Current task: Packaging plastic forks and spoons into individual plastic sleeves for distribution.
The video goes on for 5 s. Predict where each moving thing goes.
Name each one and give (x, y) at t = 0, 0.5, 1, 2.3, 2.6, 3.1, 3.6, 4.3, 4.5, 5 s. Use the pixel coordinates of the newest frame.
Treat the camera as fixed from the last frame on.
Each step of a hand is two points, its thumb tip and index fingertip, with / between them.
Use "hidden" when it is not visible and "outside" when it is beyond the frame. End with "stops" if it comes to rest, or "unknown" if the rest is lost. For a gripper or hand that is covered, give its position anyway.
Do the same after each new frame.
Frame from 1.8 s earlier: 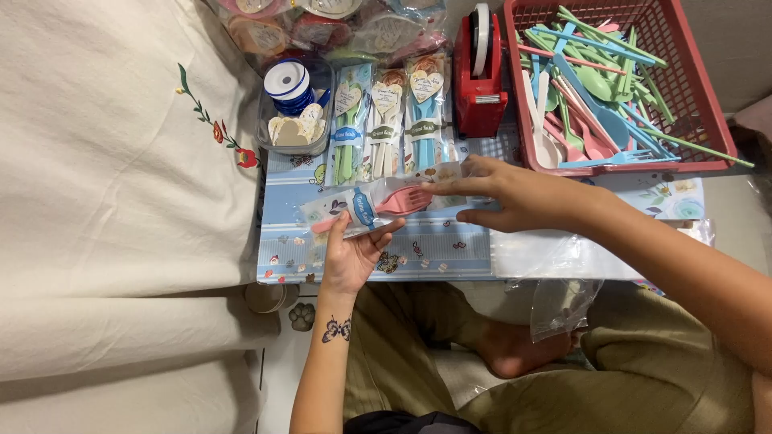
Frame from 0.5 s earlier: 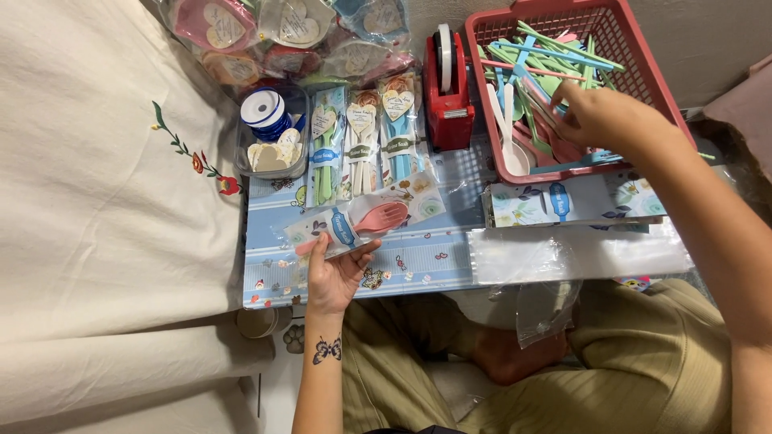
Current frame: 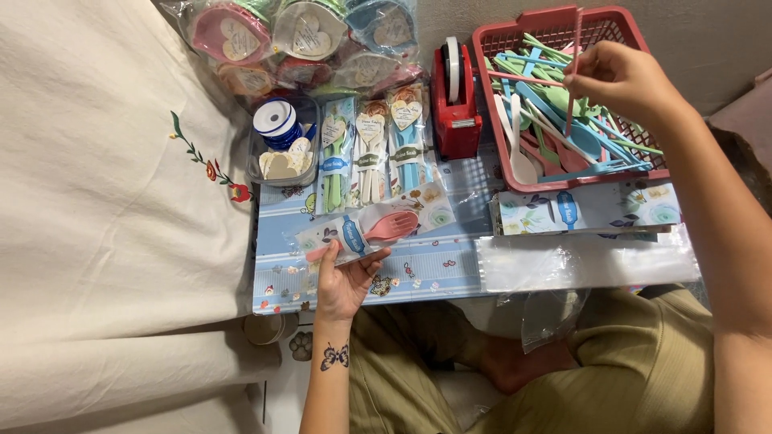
clear sleeve with floral card, pink fork and spoon: (374, 230) (374, 230) (375, 231) (376, 228) (377, 229) (377, 226) (381, 216) (383, 225) stops
pink chopstick: (573, 72) (547, 73) (551, 91) (536, 78) (539, 73) (567, 76) (571, 101) (549, 134) (547, 137) (542, 143)
pink chopstick: (531, 80) (531, 80) (531, 80) (532, 69) (535, 68) (566, 72) (570, 94) (549, 128) (547, 132) (542, 151)
left hand: (336, 240)/(361, 234) (337, 241)/(365, 235) (337, 242)/(363, 236) (336, 239)/(365, 235) (337, 239)/(365, 237) (341, 231)/(365, 231) (346, 193)/(359, 212) (348, 200)/(367, 222) (350, 200)/(370, 221) (343, 198)/(372, 223)
right hand: (568, 83)/(572, 77) (581, 53)/(584, 42) (605, 92)/(609, 91) (569, 84)/(584, 82) (617, 83)/(599, 83) (632, 89)/(641, 99) (622, 146)/(607, 148) (605, 149)/(599, 161) (598, 153)/(595, 155) (522, 137)/(523, 127)

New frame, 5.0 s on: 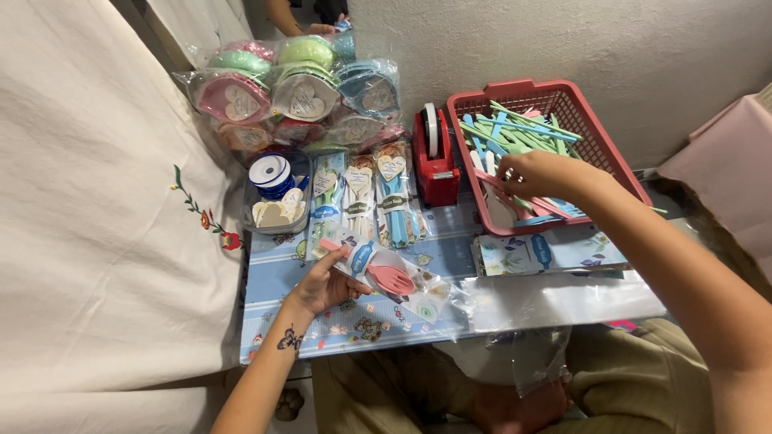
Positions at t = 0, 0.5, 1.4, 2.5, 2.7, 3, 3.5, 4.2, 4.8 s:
clear sleeve with floral card, pink fork and spoon: (382, 274) (383, 278) (360, 261) (400, 283) (400, 288) (404, 289) (409, 293) (413, 298) (403, 290)
pink chopstick: (521, 193) (528, 214) (544, 262) (461, 261) (454, 267) (426, 279) (415, 287) (407, 291) (399, 282)
left hand: (340, 245)/(368, 269) (338, 248)/(367, 270) (319, 244)/(340, 247) (364, 286)/(395, 290) (364, 291)/(387, 295) (371, 295)/(348, 341) (375, 297)/(380, 328) (379, 298)/(390, 300) (366, 287)/(384, 302)
right hand: (504, 188)/(503, 179) (506, 159)/(503, 143) (610, 206)/(598, 223) (540, 253)/(515, 247) (529, 256)/(503, 251) (507, 267)/(492, 267) (496, 280)/(486, 276) (488, 285)/(488, 280) (472, 274)/(467, 268)

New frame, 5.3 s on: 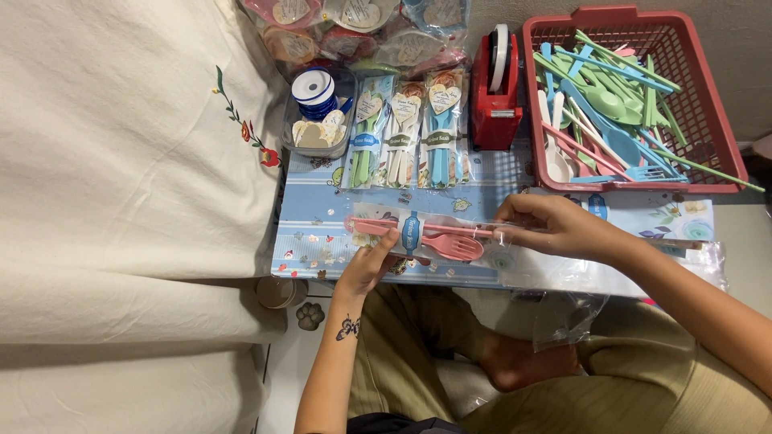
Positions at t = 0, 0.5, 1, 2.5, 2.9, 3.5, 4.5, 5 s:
clear sleeve with floral card, pink fork and spoon: (434, 237) (433, 238) (436, 237) (427, 241) (434, 240) (433, 240) (403, 235) (402, 236)
pink chopstick: (423, 228) (424, 227) (426, 228) (418, 230) (425, 228) (421, 230) (391, 227) (391, 227)
left hand: (405, 226)/(413, 253) (411, 218)/(415, 254) (402, 227)/(395, 274) (386, 219)/(409, 232) (403, 225)/(416, 260) (403, 248)/(398, 217) (354, 220)/(379, 214) (355, 219)/(382, 215)
right hand: (497, 236)/(499, 228) (497, 237)/(498, 227) (485, 248)/(483, 213) (486, 252)/(484, 237) (493, 239)/(487, 227) (486, 238)/(486, 234) (533, 218)/(527, 210) (597, 164)/(608, 160)

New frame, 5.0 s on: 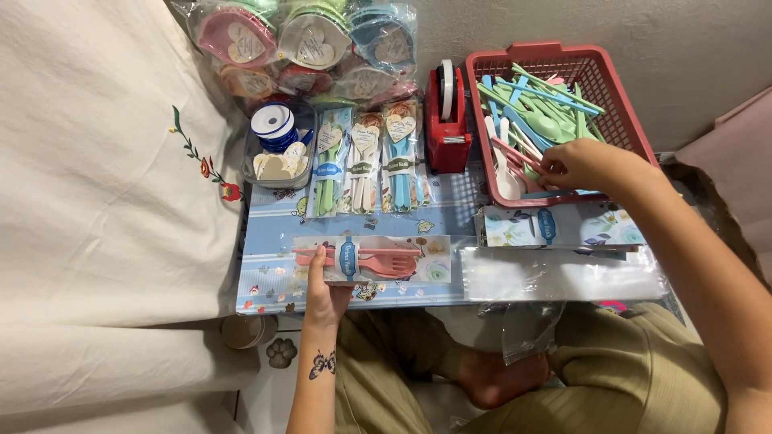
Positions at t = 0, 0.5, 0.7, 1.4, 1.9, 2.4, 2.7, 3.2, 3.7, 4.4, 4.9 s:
clear sleeve with floral card, pink fork and spoon: (370, 259) (369, 260) (368, 259) (363, 256) (370, 255) (362, 251) (382, 255) (383, 254) (386, 257) (388, 260) (392, 267)
pink chopstick: (358, 252) (357, 252) (356, 253) (350, 250) (358, 250) (350, 245) (370, 249) (369, 247) (372, 249) (374, 252) (378, 258)
pink chopstick: (531, 162) (623, 134) (597, 224) (505, 240) (484, 237) (475, 209) (442, 231) (435, 234) (436, 244) (411, 251) (381, 260)
left hand: (322, 246)/(349, 240) (320, 248)/(348, 243) (319, 247)/(346, 245) (316, 245)/(337, 241) (320, 245)/(349, 243) (314, 245)/(339, 240) (344, 251)/(366, 271) (345, 251)/(353, 274) (348, 254)/(362, 255) (349, 254)/(370, 254) (360, 251)/(373, 263)
right hand: (542, 181)/(551, 176) (589, 177)/(587, 171) (560, 242)/(545, 230) (541, 239)/(482, 240) (507, 247)/(507, 239) (550, 196)/(515, 190) (503, 223)/(471, 205) (511, 230)/(478, 213) (512, 245)/(498, 234) (491, 253)/(505, 245) (443, 264)/(439, 247)

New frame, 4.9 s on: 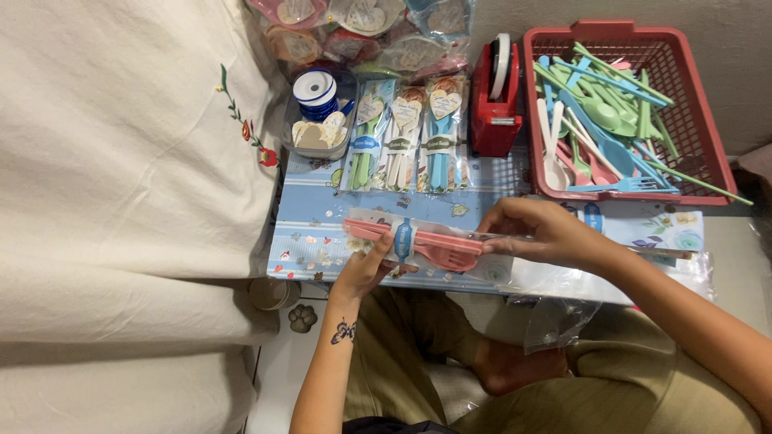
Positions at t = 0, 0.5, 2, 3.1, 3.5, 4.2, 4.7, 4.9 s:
clear sleeve with floral card, pink fork and spoon: (427, 247) (425, 244) (367, 230) (382, 231) (381, 209) (418, 212) (417, 226) (418, 227)
heart-shaped paper tag: hidden hidden (325, 120) (307, 105) (455, 103) (505, 200) (490, 223) (482, 225)
left hand: (395, 228)/(406, 242) (389, 231)/(403, 245) (324, 206)/(354, 234) (336, 215)/(366, 220) (332, 214)/(355, 223) (395, 219)/(421, 241) (406, 268)/(408, 238) (411, 256)/(416, 247)
right hand: (481, 249)/(478, 231) (482, 245)/(480, 230) (332, 129)/(332, 122) (302, 113)/(305, 108) (453, 102)/(448, 78) (528, 202)/(513, 161) (508, 227)/(491, 182) (504, 230)/(490, 181)

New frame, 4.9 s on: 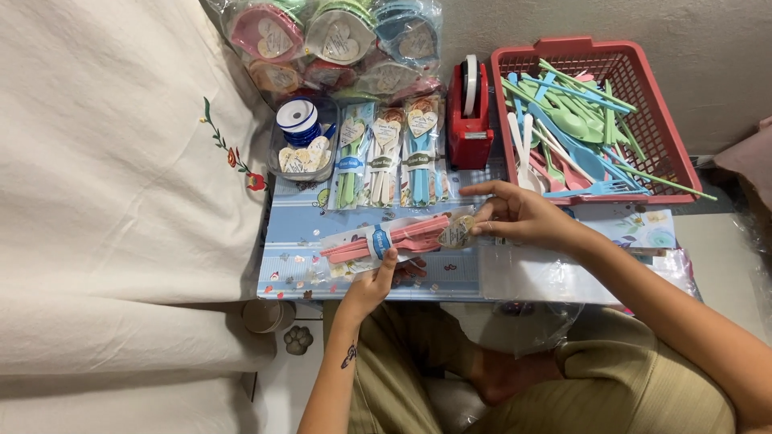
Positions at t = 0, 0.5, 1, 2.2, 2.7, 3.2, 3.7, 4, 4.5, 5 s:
clear sleeve with floral card, pink fork and spoon: (398, 239) (397, 237) (399, 238) (417, 307) (427, 362) (425, 341) (439, 339) (451, 322) (414, 223) (405, 217)
heart-shaped paper tag: (456, 231) (442, 232) (437, 234) (439, 296) (433, 348) (422, 333) (438, 340) (448, 332) hidden hidden
left hand: (392, 267)/(399, 258) (389, 255)/(402, 283) (396, 255)/(410, 277) (311, 297)/(321, 265) (452, 354)/(462, 352) (437, 334)/(441, 324) (435, 360)/(423, 364) (425, 350)/(421, 356) (391, 236)/(395, 207) (420, 276)/(419, 254)
right hand: (476, 236)/(460, 190) (495, 202)/(463, 179) (485, 215)/(460, 186) (487, 274)/(448, 243) (460, 330)/(418, 310) (471, 323)/(431, 260) (461, 291)/(450, 289) (486, 278)/(479, 283) (463, 255)/(452, 255) (452, 239)/(440, 239)

